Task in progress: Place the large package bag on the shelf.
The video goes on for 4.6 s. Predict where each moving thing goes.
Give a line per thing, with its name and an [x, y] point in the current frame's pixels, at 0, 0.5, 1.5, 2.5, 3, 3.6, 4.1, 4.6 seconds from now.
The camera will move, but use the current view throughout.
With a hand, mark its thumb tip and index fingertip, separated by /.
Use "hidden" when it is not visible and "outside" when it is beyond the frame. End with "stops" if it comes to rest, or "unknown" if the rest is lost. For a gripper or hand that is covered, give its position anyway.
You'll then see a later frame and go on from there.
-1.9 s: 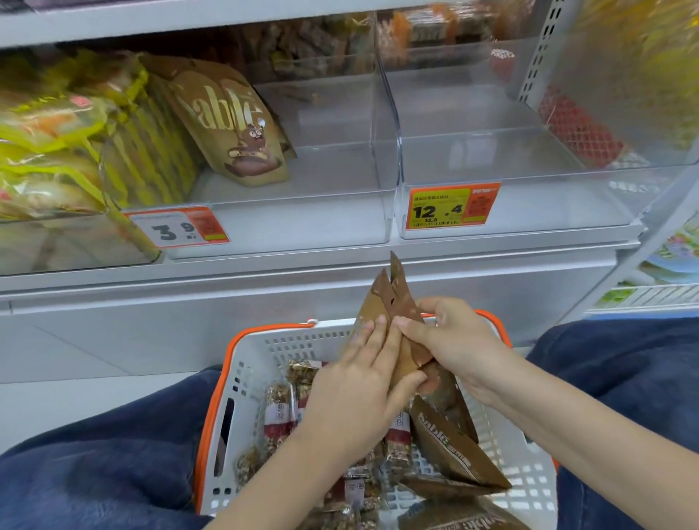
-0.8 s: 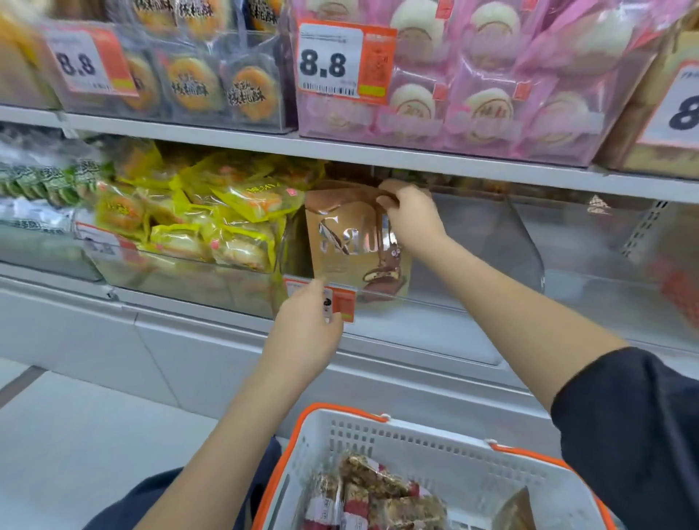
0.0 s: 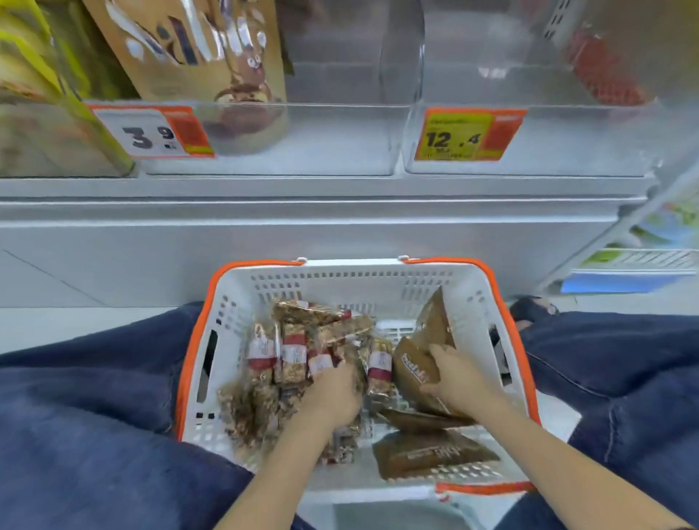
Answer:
brown Sablé snack bag: [428, 344] [426, 320] [315, 332] [339, 324] [365, 311] [306, 253] [240, 183] outside
brown Sablé snack bag: [415, 382] [415, 388] [414, 396] [413, 399] [449, 340] [388, 271] [335, 176] outside
left hand: [357, 390]/[356, 386] [438, 387]/[431, 327] [293, 295]/[295, 298] [310, 292]/[319, 308] [344, 232]/[339, 264] [365, 172]/[372, 196] [284, 94]/[306, 92] [225, 81]/[209, 71]
right hand: [421, 382]/[425, 347] [436, 310]/[440, 310] [440, 383]/[446, 365] [426, 348]/[430, 352] [426, 325]/[434, 314] [342, 174]/[352, 122] [392, 103]/[400, 121] outside

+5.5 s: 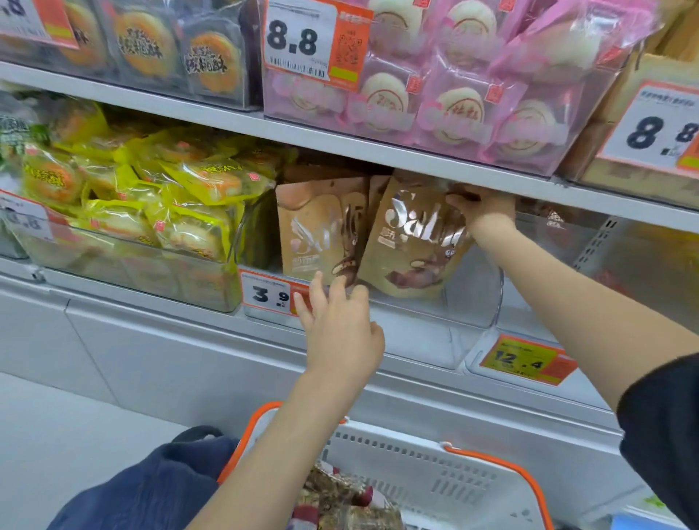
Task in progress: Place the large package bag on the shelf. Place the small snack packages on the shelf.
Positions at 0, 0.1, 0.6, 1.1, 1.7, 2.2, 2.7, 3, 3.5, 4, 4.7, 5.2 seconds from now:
brown Sablé snack bag: [421, 235] [415, 245] [419, 280] [419, 280] [419, 280] [419, 280] [419, 280] [419, 280] [419, 280] [419, 280] hidden hidden
brown Sablé snack bags: hidden hidden hidden outside outside [530, 476] [476, 350] [418, 234] [420, 264] [422, 274] stops
left hand: [369, 312]/[363, 284] [368, 312]/[364, 285] [368, 360]/[372, 329] outside outside [495, 420]/[469, 417] [385, 270]/[407, 292] [356, 276]/[353, 251] [373, 330]/[376, 272] [376, 364]/[382, 303] outside outside
right hand: [443, 197]/[453, 192] [433, 204]/[443, 197] [513, 318]/[544, 270] outside outside [588, 465]/[561, 444] [530, 277]/[516, 273] [472, 172]/[455, 165] [447, 226]/[441, 215] [543, 336]/[564, 327] outside outside

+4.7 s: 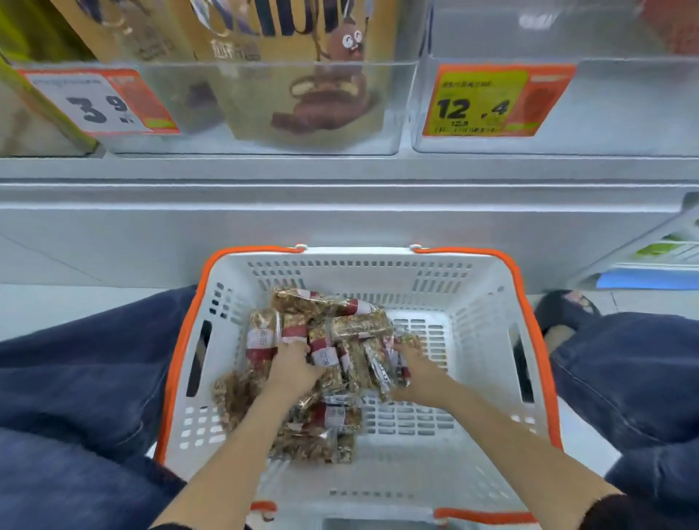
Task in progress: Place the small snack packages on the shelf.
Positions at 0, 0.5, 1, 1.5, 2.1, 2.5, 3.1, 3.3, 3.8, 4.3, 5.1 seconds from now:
red-label nut bar packs: [336, 361] [340, 352] [379, 320] outside [468, 18] [476, 18] stops
red-label nut bar pack: [380, 366] [376, 376] [431, 363] outside [492, 58] [514, 58] stops
red-label nut bar packs: hidden hidden hidden hidden hidden hidden hidden hidden [331, 357] [343, 352] outside
red-label nut bar packs: hidden hidden hidden hidden hidden hidden hidden hidden [352, 406] [371, 398] outside
left hand: [324, 365]/[313, 362] [354, 366]/[325, 347] [407, 350]/[382, 306] outside [472, 35]/outside [487, 96]/[513, 88] [318, 377]/[285, 339] [334, 361]/[305, 339] [321, 374]/[316, 346] [338, 363]/[327, 336] outside
right hand: [384, 394]/[394, 343] [346, 349]/[369, 351] [402, 337]/[390, 325] outside [513, 70]/[488, 17] [669, 86]/[656, 76] [317, 448]/[322, 365] [312, 450]/[328, 362] [349, 430]/[346, 373] [383, 408]/[383, 400] outside

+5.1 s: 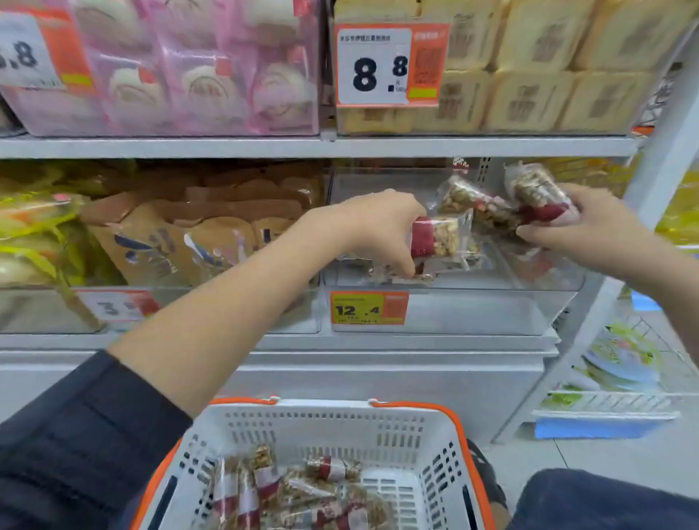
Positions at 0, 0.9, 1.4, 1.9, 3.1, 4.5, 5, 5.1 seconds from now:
red-label nut bar packs: [439, 240] [413, 286] [428, 309] stops
red-label nut bar packs: [513, 202] [441, 261] [452, 251] [452, 251] [452, 251] hidden hidden hidden
red-label nut bar pack: hidden hidden [225, 478] [225, 478] [298, 383] [437, 250] stops
red-label nut bar packs: hidden hidden hidden outside [366, 417] [483, 251] stops
left hand: [412, 273]/[404, 243] [401, 276]/[403, 270] [278, 501]/[294, 475] outside/[216, 506] [311, 409]/[305, 406] outside/[219, 513] outside/[222, 525] outside/[225, 524]
right hand: [516, 233]/[517, 214] [442, 242]/[438, 230] [379, 512]/[363, 469] outside/[319, 485] [368, 458]/[356, 399] [361, 528]/[370, 475] outside/[363, 477] outside/[362, 477]

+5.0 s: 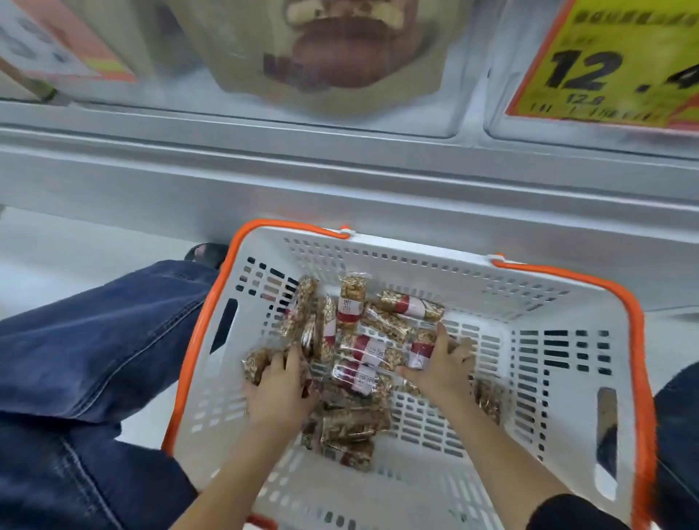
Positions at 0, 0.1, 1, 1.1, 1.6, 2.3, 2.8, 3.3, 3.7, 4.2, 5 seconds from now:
red-label nut bar packs: [268, 372] [271, 368] [330, 344] [354, 332] [485, 334] hidden hidden hidden hidden hidden hidden
red-label nut bar packs: [426, 352] [424, 354] [399, 356] [399, 345] [629, 305] hidden outside outside stops
red-label nut bar packs: hidden hidden hidden hidden hidden hidden hidden [297, 422] [300, 392] [303, 367] [383, 344]
red-label nut bar packs: hidden hidden hidden hidden hidden hidden hidden [383, 411] [383, 411] [368, 401] [451, 336]
left hand: [315, 385]/[291, 340] [318, 382]/[294, 339] [359, 369]/[323, 353] [381, 354]/[350, 330] [543, 263]/[517, 235] unknown
right hand: [397, 363]/[442, 321] [397, 364]/[441, 321] [373, 374]/[395, 323] [379, 369]/[394, 307] [582, 342]/[539, 117] unknown

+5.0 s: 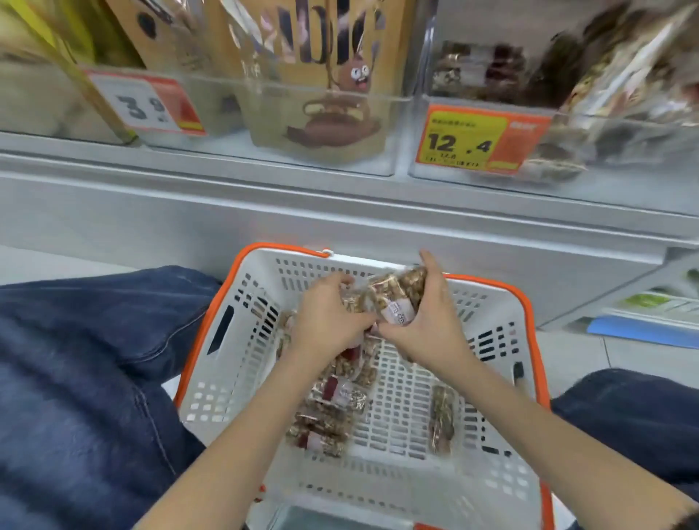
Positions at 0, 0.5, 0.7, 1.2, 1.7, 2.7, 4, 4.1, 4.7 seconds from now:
red-label nut bar packs: [352, 322] [628, 86] [627, 48] [582, 95] hidden hidden hidden hidden hidden
red-label nut bar packs: [396, 301] outside outside [666, 85] stops
red-label nut bar packs: hidden hidden hidden hidden hidden [309, 348] [461, 165] [522, 96] [581, 15]
red-label nut bar packs: hidden hidden hidden hidden [355, 378] [350, 379] [698, 252] outside outside
left hand: [371, 310]/[354, 277] outside outside outside [332, 314]/[328, 299] [327, 373]/[301, 358] [480, 213]/[442, 197] [560, 146]/[506, 144] outside
right hand: [373, 323]/[418, 245] outside outside outside [446, 338]/[448, 323] [337, 381]/[357, 365] [585, 237]/[589, 199] [675, 174]/outside outside

